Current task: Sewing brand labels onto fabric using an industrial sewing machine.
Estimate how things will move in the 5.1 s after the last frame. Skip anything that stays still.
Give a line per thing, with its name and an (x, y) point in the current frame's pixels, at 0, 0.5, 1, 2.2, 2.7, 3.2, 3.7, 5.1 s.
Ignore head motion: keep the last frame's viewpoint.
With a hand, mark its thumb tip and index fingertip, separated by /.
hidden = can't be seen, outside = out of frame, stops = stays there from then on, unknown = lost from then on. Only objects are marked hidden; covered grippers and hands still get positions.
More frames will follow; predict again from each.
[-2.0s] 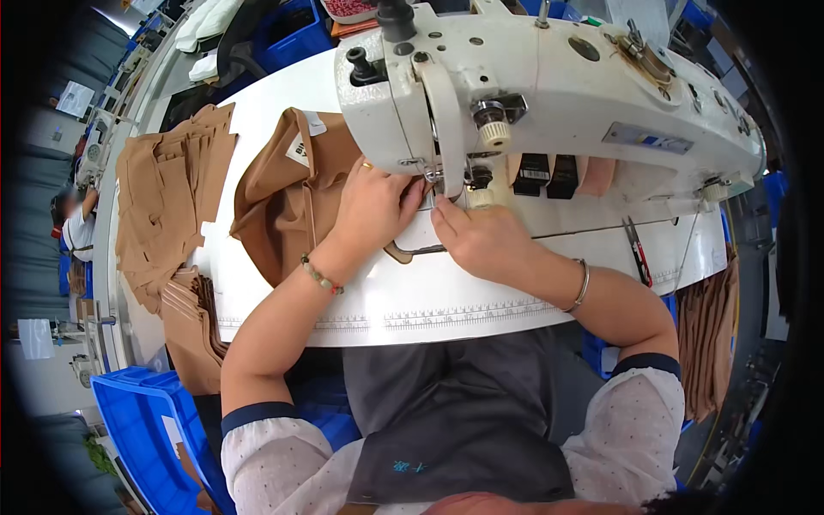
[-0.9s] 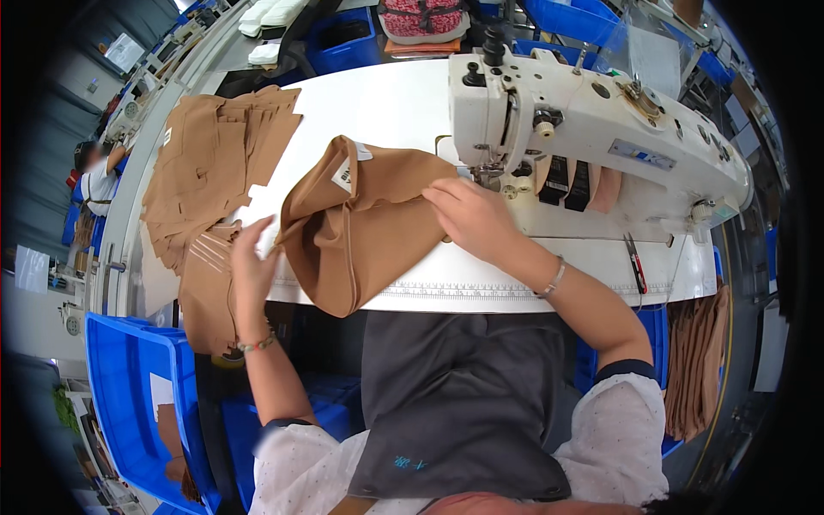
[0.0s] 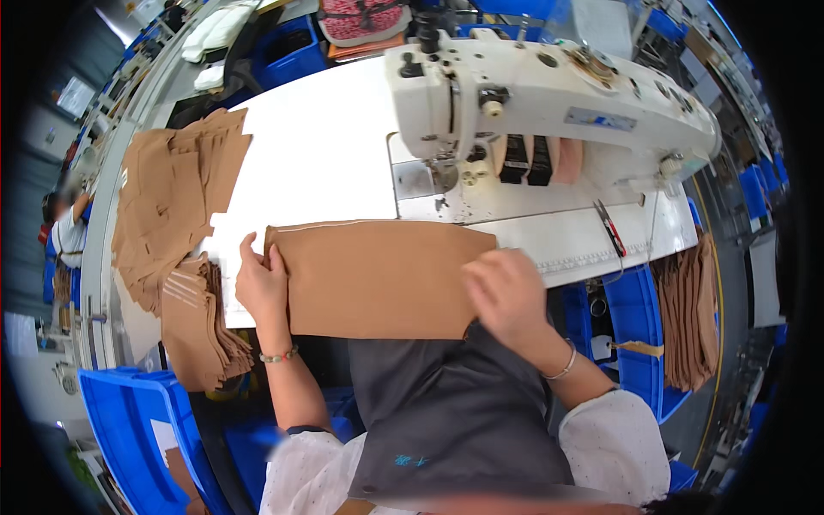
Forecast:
sewn brown fabric lining: (380, 278) (528, 309) (689, 301) hidden hidden hidden hidden hidden
brown pocket panel with white logo: hidden hidden hidden (145, 181) (137, 188) (170, 188) (193, 184) (301, 198)
left hand: (273, 249)/(255, 237) (270, 245)/(254, 234) (272, 246)/(258, 238) (163, 193)/(154, 180) (161, 198)/(152, 184) (210, 214)/(208, 208) (245, 198)/(246, 192) (394, 212)/(387, 206)
right hand: (465, 299)/(462, 276) (596, 327)/(579, 296) (679, 317)/(698, 304) (698, 295)/(717, 274) (540, 300)/(551, 253) (494, 296)/(504, 255) (490, 286)/(497, 249) (389, 304)/(380, 265)

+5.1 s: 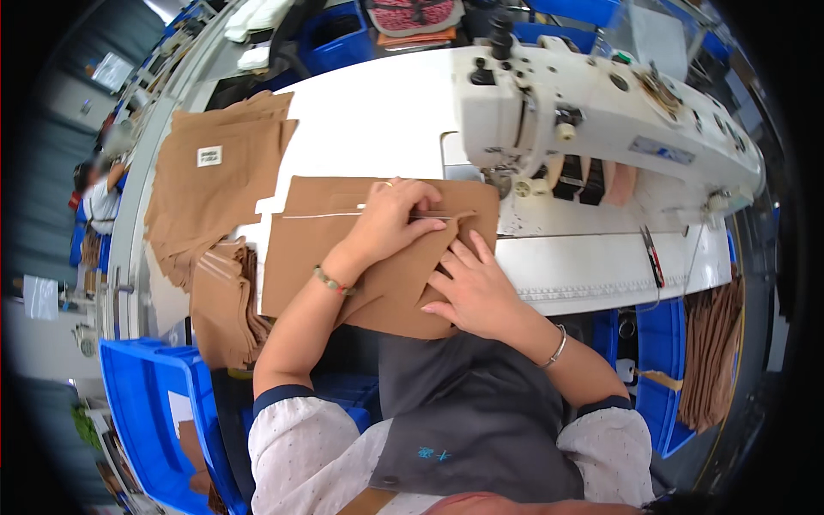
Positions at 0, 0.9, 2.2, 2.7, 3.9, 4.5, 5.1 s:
brown pocket panel with white logo: (348, 192) (494, 295) hidden hidden hidden hidden hidden
brown panel with white stripe: (367, 268) (405, 277) (402, 270) stops
left hand: (443, 216)/(436, 209) (461, 238)/(445, 227) (473, 217)/(476, 209) (463, 207)/(467, 201) (471, 211)/(469, 211) (472, 210)/(467, 222) (475, 224)/(463, 230)
right hand: (427, 308)/(423, 267) (500, 278)/(513, 248) (476, 227)/(473, 224) (476, 237)/(479, 238) (485, 228)/(478, 230) (483, 238)/(476, 236) (485, 244)/(475, 234)

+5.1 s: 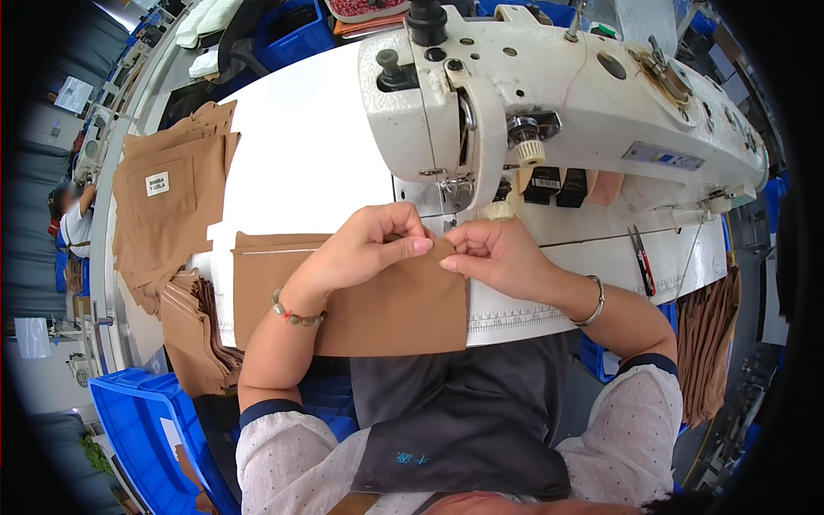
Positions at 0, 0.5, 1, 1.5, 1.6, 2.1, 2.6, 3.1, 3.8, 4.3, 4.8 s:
brown panel with white stripe: (354, 296) (356, 297) (357, 297) (347, 301) (340, 304) (348, 288) (346, 282) (359, 282) stops
left hand: (430, 244)/(418, 251) (428, 242)/(414, 244) (427, 242)/(425, 240) (402, 226)/(399, 227) (387, 220)/(385, 219) (425, 207)/(424, 205) (428, 210)/(425, 214) (429, 194)/(425, 187) (435, 186)/(432, 174) (433, 187)/(429, 174) (416, 209)/(391, 205)
right hand: (444, 264)/(433, 252) (445, 265)/(437, 247) (443, 264)/(438, 252) (421, 322)/(431, 329) (398, 337)/(411, 343) (456, 304)/(465, 301) (458, 250)/(451, 237) (470, 239)/(451, 224) (465, 233)/(452, 211) (468, 248)/(454, 230) (462, 298)/(454, 277)

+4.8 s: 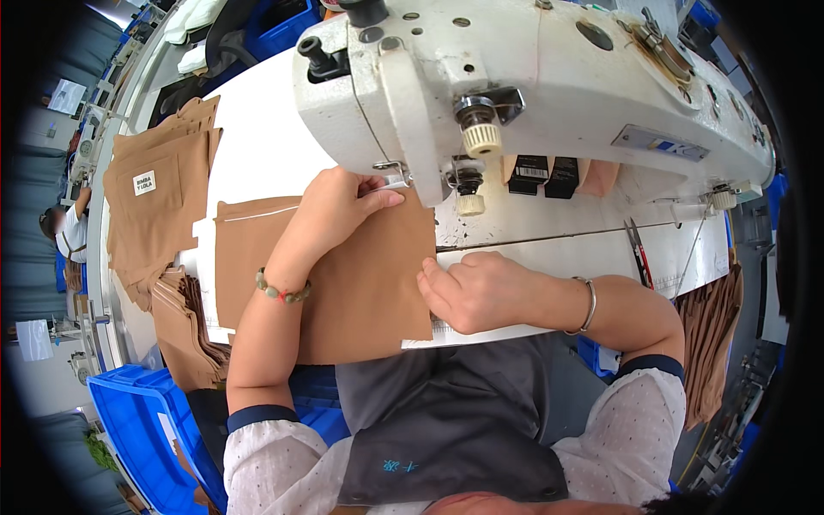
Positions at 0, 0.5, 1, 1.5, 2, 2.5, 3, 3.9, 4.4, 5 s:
brown panel with white stripe: (337, 273) (340, 273) (339, 270) (337, 270) (314, 258) (340, 254) (318, 251) (309, 251) (304, 256) (304, 256)
black printed labels: hidden hidden hidden hidden hidden hidden hidden (525, 173) (445, 241) (434, 239)
left hand: (396, 201)/(371, 197) (397, 193)/(382, 176) (308, 195)/(298, 193) (340, 205)/(335, 182) (411, 256)/(424, 226) (276, 247)/(254, 225) (208, 249)/(198, 256) (417, 242)/(407, 232) (441, 236)/(445, 250) (432, 229)/(438, 237)
right hand: (444, 294)/(435, 273) (447, 285)/(433, 268) (448, 299)/(436, 284) (449, 298)/(435, 281) (445, 294)/(436, 279) (441, 280)/(440, 265) (440, 274)/(431, 257) (537, 183)/(535, 168) (448, 294)/(445, 282) (572, 190)/(568, 178)

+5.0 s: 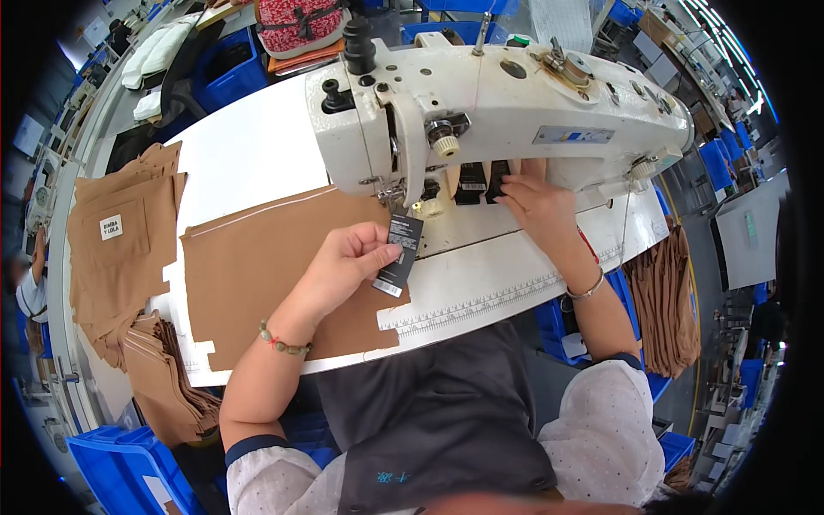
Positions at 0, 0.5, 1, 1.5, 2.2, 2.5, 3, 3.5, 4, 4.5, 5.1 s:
brown panel with white stripe: (283, 273) (283, 273) (283, 273) (283, 273) (283, 273) (305, 271) (287, 270) (261, 253) (260, 250) (254, 253) (255, 237)
black printed labels: (398, 254) (404, 256) (377, 232) (382, 231) (359, 262) (399, 350) (398, 270) (373, 238) (378, 236) (375, 235) hidden
left hand: (395, 245)/(401, 251) (402, 258)/(404, 244) (353, 236)/(348, 223) (371, 237)/(366, 225) (358, 258)/(355, 254) (412, 355)/(405, 350) (394, 276)/(390, 272) (367, 231)/(362, 230) (367, 229)/(363, 228) (362, 233)/(349, 219) (318, 252)/(330, 217)
right hand: (509, 195)/(504, 185) (415, 293)/(425, 273) (412, 237)/(413, 229) (412, 235)/(423, 230) (414, 300)/(417, 284) (409, 298)/(410, 294) (402, 251)/(397, 238) (420, 221)/(435, 222) (413, 234)/(427, 227) (412, 248)/(393, 238) (410, 249)/(402, 246)

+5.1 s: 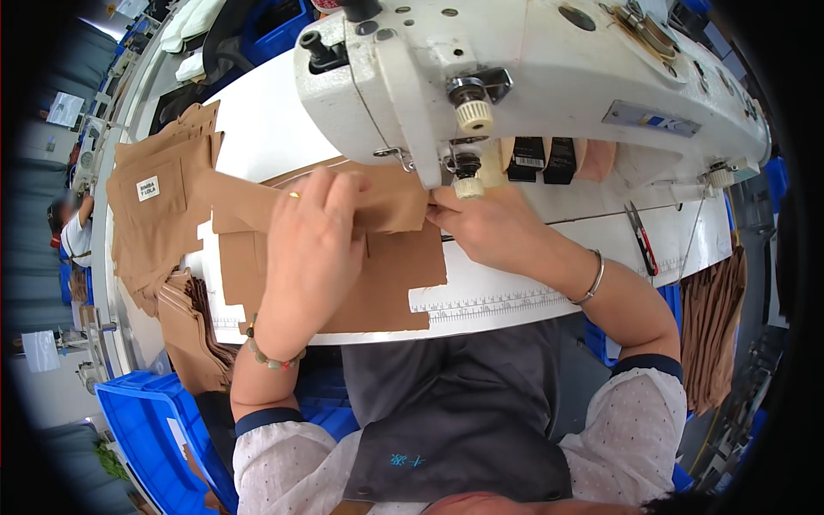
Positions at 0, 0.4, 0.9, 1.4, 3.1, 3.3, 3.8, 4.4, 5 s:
brown pocket panel with white logo: (367, 281) (280, 272) (280, 271) (282, 272) (279, 255) (278, 257) (275, 240) (269, 213) (266, 210)
brown panel with white stripe: (277, 203) (303, 198) (305, 196) (304, 197) (306, 183) (305, 185) (299, 169) (285, 143) (280, 143)
left hand: (346, 221)/(359, 185) (395, 242)/(402, 210) (390, 240)/(415, 209) (394, 248)/(423, 213) (401, 254)/(419, 245) (399, 254)/(421, 246) (395, 234)/(426, 224) (388, 191)/(411, 177) (389, 193)/(412, 181)
right hand: (453, 224)/(444, 219) (452, 230)/(453, 225) (454, 232)/(446, 220) (457, 219)/(442, 206) (466, 240)/(440, 235) (467, 251)/(447, 249) (462, 233)/(444, 226) (460, 204)/(466, 200) (423, 265)/(407, 250)

